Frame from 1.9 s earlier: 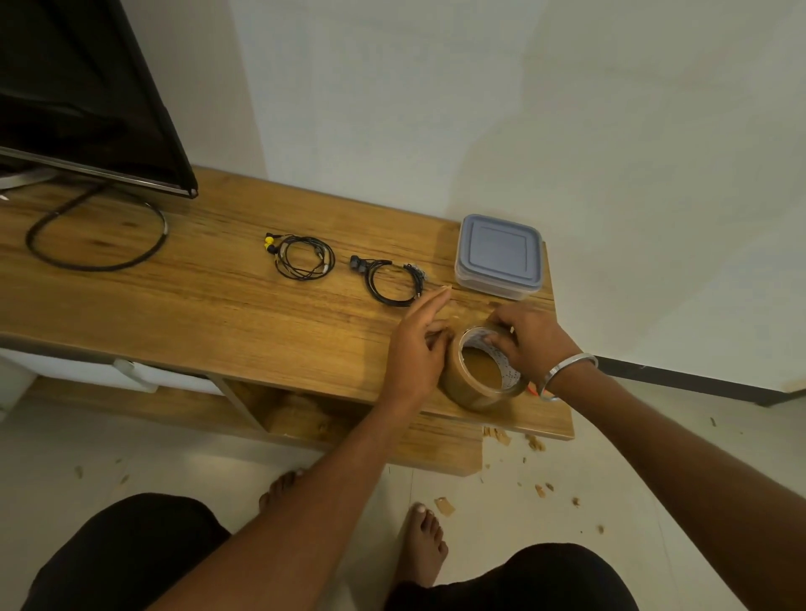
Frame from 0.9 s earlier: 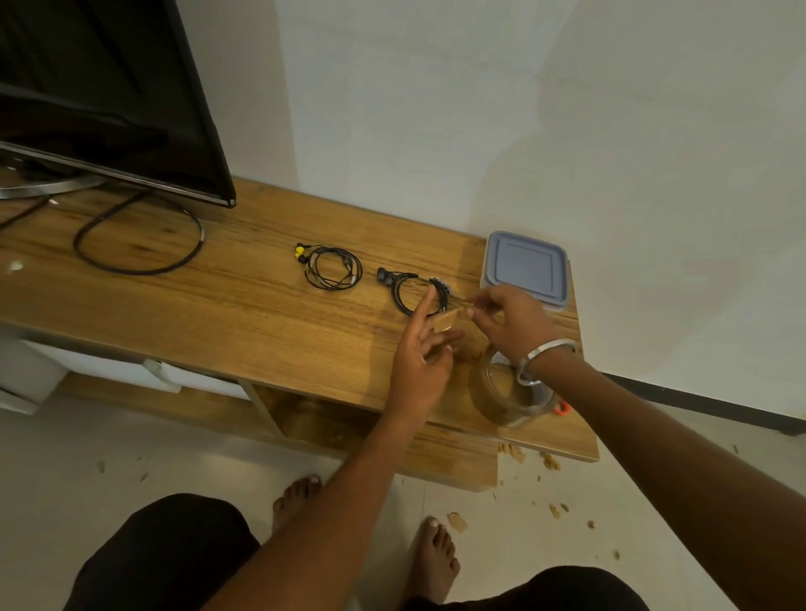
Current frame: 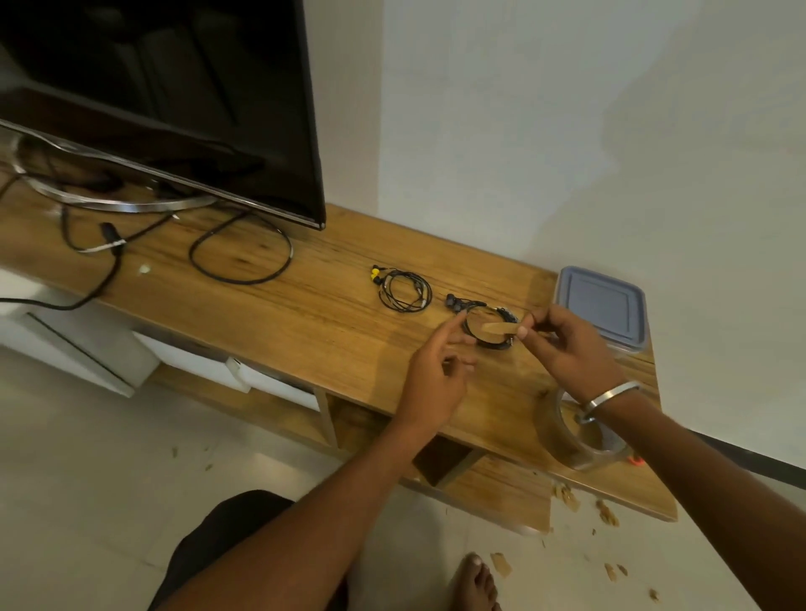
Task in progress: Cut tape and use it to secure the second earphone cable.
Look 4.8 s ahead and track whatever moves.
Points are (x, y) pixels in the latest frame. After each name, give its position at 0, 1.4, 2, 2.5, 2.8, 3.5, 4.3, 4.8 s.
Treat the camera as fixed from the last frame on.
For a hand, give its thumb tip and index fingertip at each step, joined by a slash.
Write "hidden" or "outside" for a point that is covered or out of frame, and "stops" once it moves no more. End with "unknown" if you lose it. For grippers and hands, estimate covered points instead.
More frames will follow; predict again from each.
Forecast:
short strip of brown tape: (500, 329) (457, 347) (457, 335) (468, 340) (470, 342) (464, 345) (466, 338) (467, 339)
coiled earphones with yellow earbuds: (403, 290) (396, 292) (418, 328) (446, 354) (451, 358) (448, 363) stops
left hand: (465, 360)/(467, 312) (386, 270)/(396, 262) (435, 303)/(433, 309) (465, 326)/(466, 335) (469, 328)/(473, 339) (463, 331)/(465, 341) (457, 331)/(458, 339) (458, 334)/(463, 345)
right hand: (518, 330)/(518, 328) (479, 344)/(473, 347) (472, 327)/(476, 330) (481, 328)/(487, 333) (482, 332)/(489, 333) (470, 335)/(487, 315) (467, 336)/(477, 329) (468, 340)/(470, 329)

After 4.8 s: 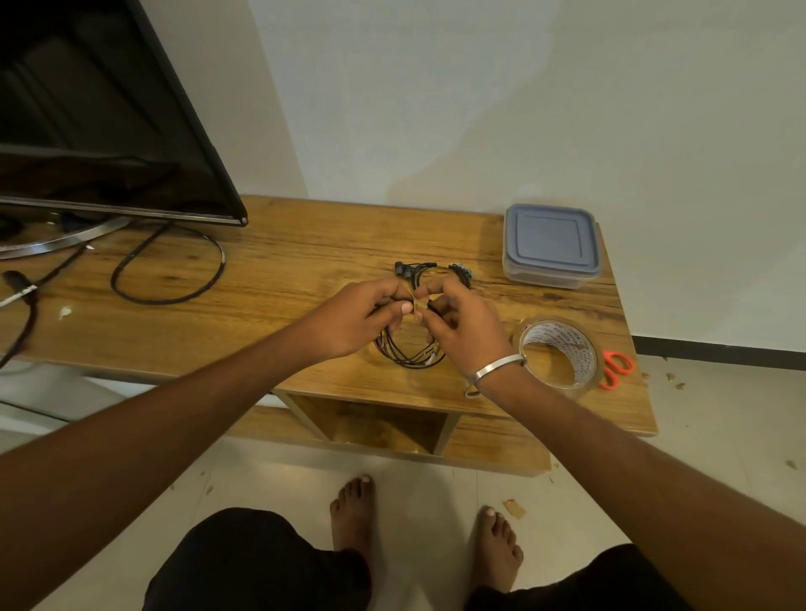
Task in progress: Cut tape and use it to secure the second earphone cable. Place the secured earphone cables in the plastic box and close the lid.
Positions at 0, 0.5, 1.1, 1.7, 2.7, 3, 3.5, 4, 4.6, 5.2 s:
short strip of brown tape: (417, 306) (422, 307) (420, 313) (421, 313) hidden hidden hidden (342, 278) stops
coiled earphones with yellow earbuds: (411, 336) (411, 338) (406, 343) (410, 347) (391, 349) (372, 340) (338, 297) stops
left hand: (407, 304)/(414, 313) (410, 307)/(410, 302) (408, 308)/(408, 307) (413, 310)/(408, 316) (395, 320)/(386, 320) (374, 307)/(365, 310) (339, 272)/(336, 272) (326, 267)/(330, 263) (463, 238)/(468, 238) (492, 250)/(491, 249)
right hand: (418, 308)/(417, 295) (416, 315)/(418, 302) (412, 326)/(414, 311) (419, 317)/(421, 311) (402, 321)/(400, 311) (380, 306)/(372, 299) (349, 268)/(340, 263) (346, 285)/(338, 262) (577, 232)/(565, 217) (598, 257)/(593, 260)

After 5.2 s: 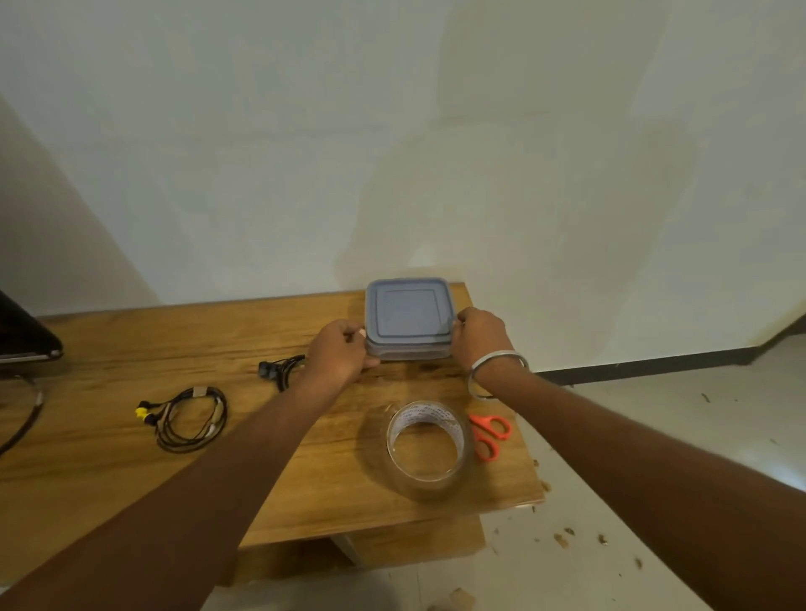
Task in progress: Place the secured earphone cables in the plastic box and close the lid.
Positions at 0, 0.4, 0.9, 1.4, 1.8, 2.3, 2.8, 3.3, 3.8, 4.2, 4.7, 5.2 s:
clear plastic box: (409, 329) (374, 348) (296, 438) (284, 447) (268, 473) (268, 456) (280, 443) (282, 443) (266, 441) (282, 436) stops
blue-grey box lid: (409, 311) (372, 331) (280, 428) (254, 449) (221, 484) (208, 471) (187, 473) (172, 483) (12, 495) (253, 382) (378, 340) (371, 352)
left hand: (360, 330)/(363, 327) (323, 369)/(327, 361) (238, 478)/(238, 464) (222, 487)/(221, 478) (197, 513)/(198, 504) (208, 496)/(203, 492) (208, 489)/(211, 480) (210, 488)/(217, 482) (216, 489)/(215, 482) (223, 495)/(207, 486) (153, 437)/(160, 431) (180, 406)/(147, 387)
right hand: (461, 320)/(461, 321) (431, 334)/(431, 332) (362, 423)/(357, 411) (343, 446)/(352, 426) (317, 471)/(324, 440) (305, 459)/(310, 407) (233, 486)/(228, 460) (198, 500)/(217, 471) (192, 465)/(217, 449) (405, 294)/(406, 307) (465, 321)/(480, 324) (454, 348)/(458, 346)

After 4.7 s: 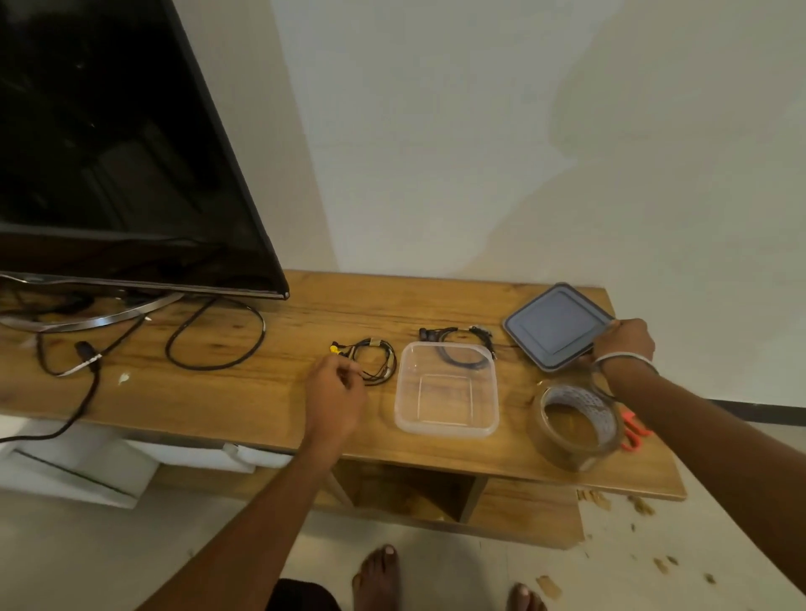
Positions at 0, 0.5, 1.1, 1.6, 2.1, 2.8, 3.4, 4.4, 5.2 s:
short strip of brown tape: (375, 343) (375, 343) (376, 346) (377, 345) (371, 341) (399, 307) hidden hidden hidden
coiled earphones with yellow earbuds: (370, 360) (370, 360) (374, 366) (377, 365) (368, 362) (395, 332) (439, 396) (428, 408) (428, 408)
coiled black earphones: (463, 345) (463, 345) (463, 345) (454, 348) (462, 327) (490, 323) (508, 350) (431, 387) (441, 397)
blue-grey box lid: (558, 326) (544, 336) (537, 337) (537, 337) (537, 337) (537, 337) (537, 337) (537, 337) (549, 341)
left hand: (354, 371)/(360, 367) (361, 354)/(337, 336) (364, 353)/(355, 344) (363, 348)/(354, 348) (350, 341)/(348, 337) (381, 301)/(386, 304) (427, 365)/(433, 380) (388, 368)/(389, 355) (399, 350)/(409, 339)
right hand: (614, 328)/(625, 334) (592, 351)/(596, 351) (491, 329)/(486, 315) (467, 331)/(464, 327) (480, 303)/(477, 302) (503, 292)/(501, 290) (522, 316)/(517, 312) (452, 368)/(451, 363) (498, 335)/(497, 328)

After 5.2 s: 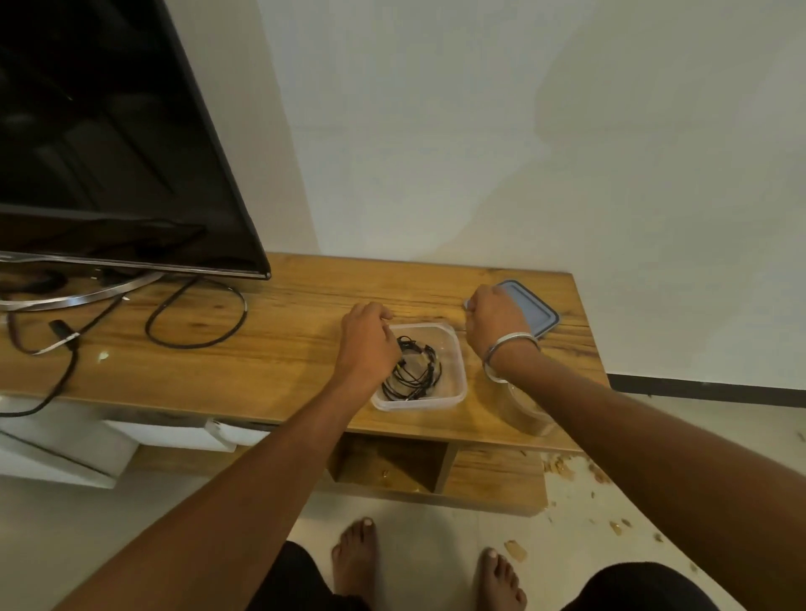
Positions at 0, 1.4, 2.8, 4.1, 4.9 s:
clear plastic box: (419, 367) (426, 370) (421, 374) (421, 373) (433, 335)
blue-grey box lid: (519, 310) (484, 263) (420, 363) (420, 361) (435, 321)
left hand: (381, 324)/(391, 313) (446, 297)/(447, 295) (381, 370)/(368, 348) (401, 402)/(377, 339) (416, 354)/(390, 311)
right hand: (475, 309)/(475, 303) (508, 273)/(511, 257) (464, 379)/(468, 368) (462, 355)/(466, 355) (473, 331)/(469, 302)

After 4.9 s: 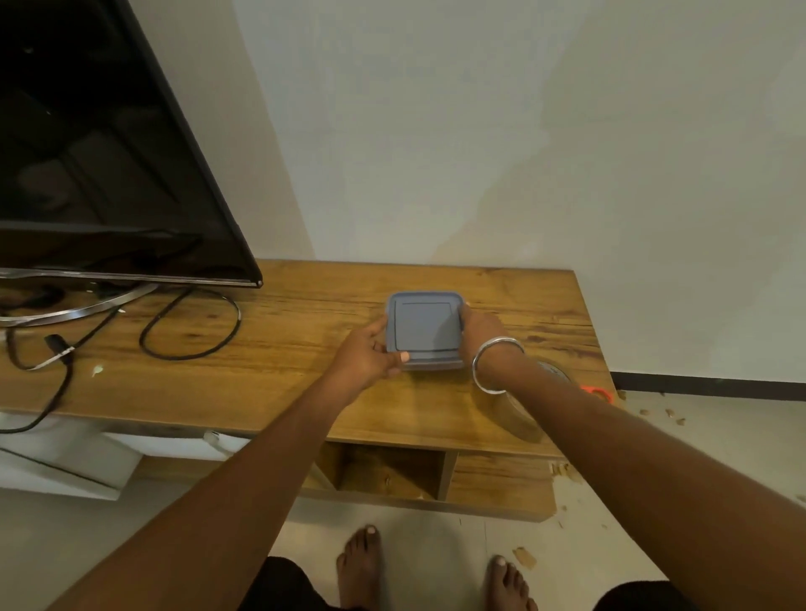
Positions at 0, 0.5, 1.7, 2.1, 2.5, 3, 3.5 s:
brown packing tape roll: (535, 399) (535, 399) (499, 382) (431, 364) (507, 360) (562, 372) (570, 372)
clear plastic box: (426, 340) (503, 311) (536, 308) stops
blue-grey box lid: (426, 326) (504, 298) (538, 294) stops
orange-handled scissors: (596, 394) (596, 394) (553, 395) (472, 390) (475, 406) (489, 386) (500, 383)
left hand: (407, 361)/(382, 317) (490, 327)/(464, 286) (477, 375)/(464, 371) (409, 361)/(398, 360) (483, 352)/(473, 363) (488, 396)/(490, 381) (499, 389)/(500, 375)
right hand: (467, 335)/(463, 305) (543, 314)/(537, 290) (551, 389)/(555, 377) (482, 357)/(480, 362) (525, 360)/(527, 359) (581, 364)/(590, 361) (594, 364)/(603, 361)

